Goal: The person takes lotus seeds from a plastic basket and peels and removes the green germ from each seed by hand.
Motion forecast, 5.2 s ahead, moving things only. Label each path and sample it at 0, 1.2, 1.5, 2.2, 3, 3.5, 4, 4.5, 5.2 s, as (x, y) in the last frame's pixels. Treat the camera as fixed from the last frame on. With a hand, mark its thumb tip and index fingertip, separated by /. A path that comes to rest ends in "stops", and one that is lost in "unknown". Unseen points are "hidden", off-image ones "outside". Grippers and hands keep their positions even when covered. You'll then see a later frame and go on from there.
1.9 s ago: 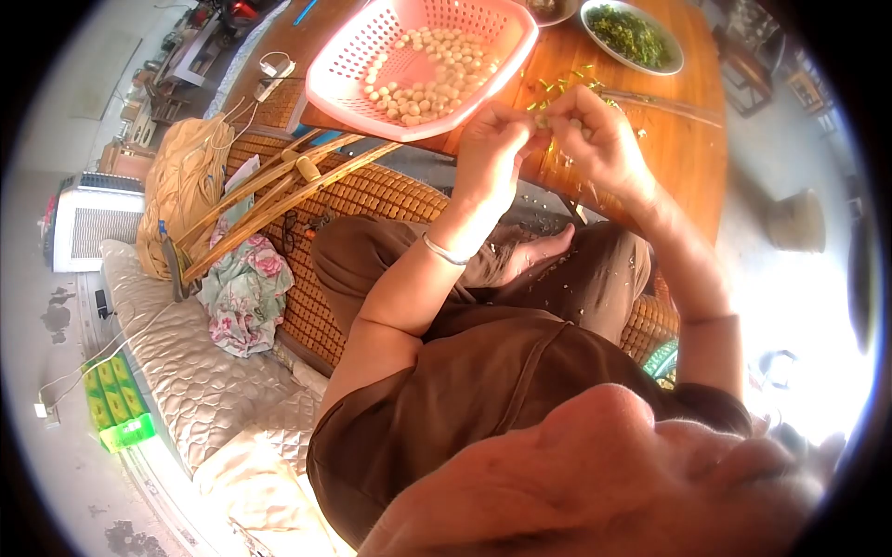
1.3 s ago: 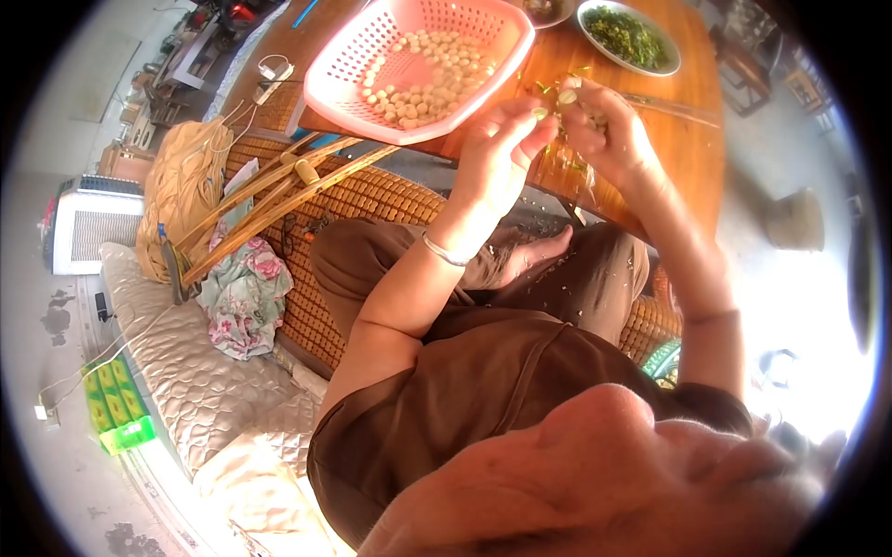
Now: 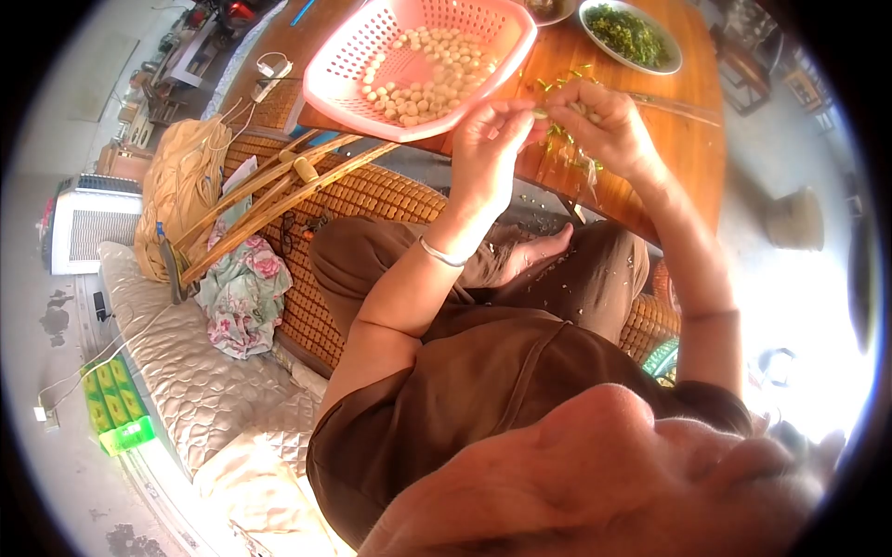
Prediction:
left hand: (527, 115)/(529, 107) (537, 117)/(534, 107) (564, 125)/(558, 118) (476, 61)/(478, 52) (547, 114)/(543, 99) (545, 119)/(541, 108) (545, 119)/(540, 110) (534, 118)/(532, 99) (538, 122)/(541, 108)
right hand: (554, 108)/(551, 102) (585, 74)/(583, 76) (563, 91)/(545, 106) (582, 80)/(573, 95) (568, 105)/(560, 100) (560, 112)/(561, 115) (562, 115)/(569, 116) (560, 112)/(559, 104) (559, 118)/(567, 112)

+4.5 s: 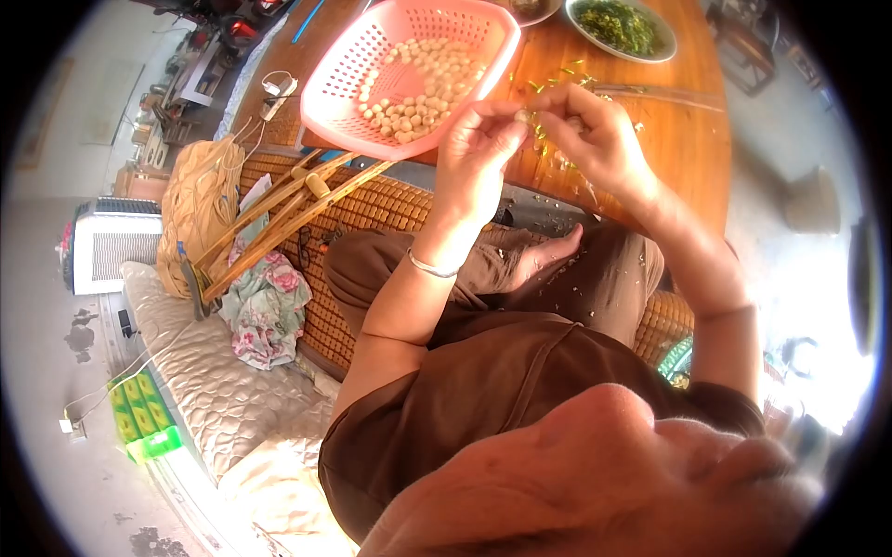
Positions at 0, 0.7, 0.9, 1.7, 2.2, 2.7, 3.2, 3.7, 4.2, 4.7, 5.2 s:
pale lotus seed: (525, 116) (531, 121) (529, 123) (531, 135) (530, 130) (524, 122) (530, 126) (528, 126) (521, 123) (521, 120) (527, 124)
left hand: (517, 126)/(515, 106) (522, 130)/(525, 115) (516, 125)/(521, 114) (519, 131)/(521, 111) (523, 137)/(521, 121) (520, 129)/(517, 120) (523, 133)/(522, 129) (513, 130)/(513, 124) (505, 125)/(507, 115) (505, 124)/(509, 112) (510, 127)/(516, 116)
right hand: (543, 117)/(542, 108) (545, 123)/(552, 116) (548, 120)/(553, 113) (548, 105)/(559, 97) (549, 101)/(545, 91) (536, 128)/(535, 116) (540, 135)/(542, 126) (547, 115)/(544, 123) (573, 89)/(552, 94) (539, 119)/(538, 117) (541, 125)/(544, 116)

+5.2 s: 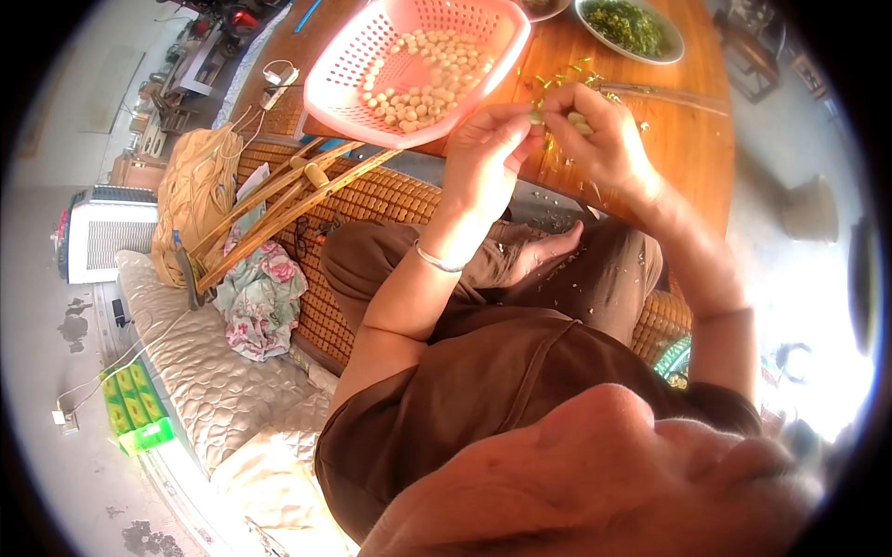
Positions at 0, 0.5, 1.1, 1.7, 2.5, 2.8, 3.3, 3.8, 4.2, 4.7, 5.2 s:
pale lotus seed: hidden hidden hidden hidden hidden hidden (531, 79) (541, 109) (536, 111) (534, 117) (528, 118)
left hand: (519, 119)/(525, 109) (530, 115)/(538, 105) (524, 113)/(529, 104) (546, 118)/(542, 116) (458, 65)/(461, 55) (453, 65)/(457, 60) (512, 90)/(518, 67) (538, 129)/(531, 107) (534, 126)/(527, 110) (528, 126)/(524, 117) (519, 132)/(514, 123)
right hand: (550, 119)/(553, 110) (552, 105)/(552, 107) (573, 80)/(571, 76) (553, 94)/(539, 116) (567, 89)/(560, 101) (565, 93)/(553, 97) (559, 95)/(551, 110) (546, 104)/(545, 108) (548, 110)/(546, 113) (541, 117)/(544, 117) (538, 122)/(542, 122)

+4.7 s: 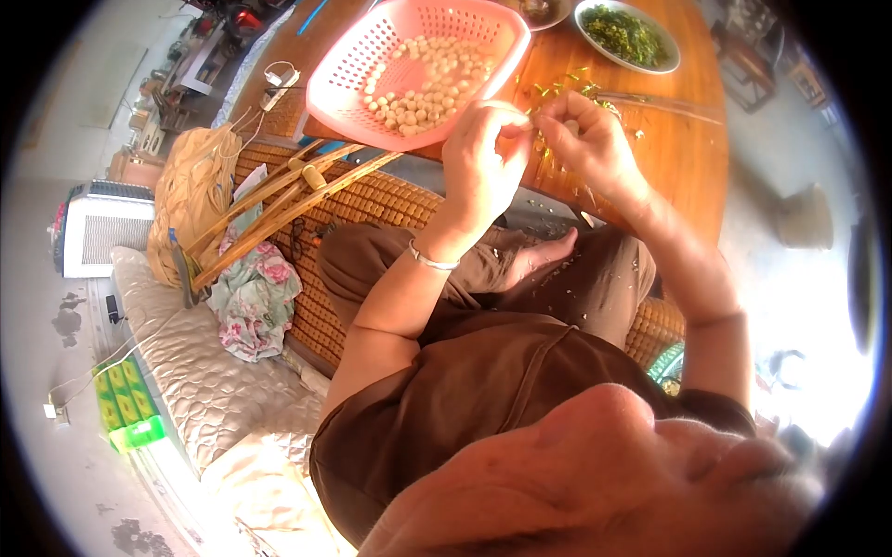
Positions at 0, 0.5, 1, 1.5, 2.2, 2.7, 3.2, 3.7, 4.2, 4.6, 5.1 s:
handful of peeled lotus seeds: (571, 127) (567, 128) (573, 131) (578, 133) (582, 134) (579, 133) (578, 140) stops
left hand: (526, 131)/(523, 122) (517, 137)/(513, 127) (531, 138)/(524, 130) (537, 141)/(533, 132) (541, 141)/(535, 126) (539, 140)/(534, 129) (537, 142)/(536, 134) (528, 141)/(533, 125) (525, 136)/(530, 125) (532, 139)/(531, 127) (536, 142)/(534, 132)
right hand: (539, 122)/(542, 123) (536, 128)/(539, 128) (546, 128)/(544, 127) (554, 128)/(553, 128) (552, 128)/(552, 126) (555, 130)/(556, 135) (553, 137)/(555, 136) (557, 131)/(555, 132) (550, 137)/(546, 125) stops

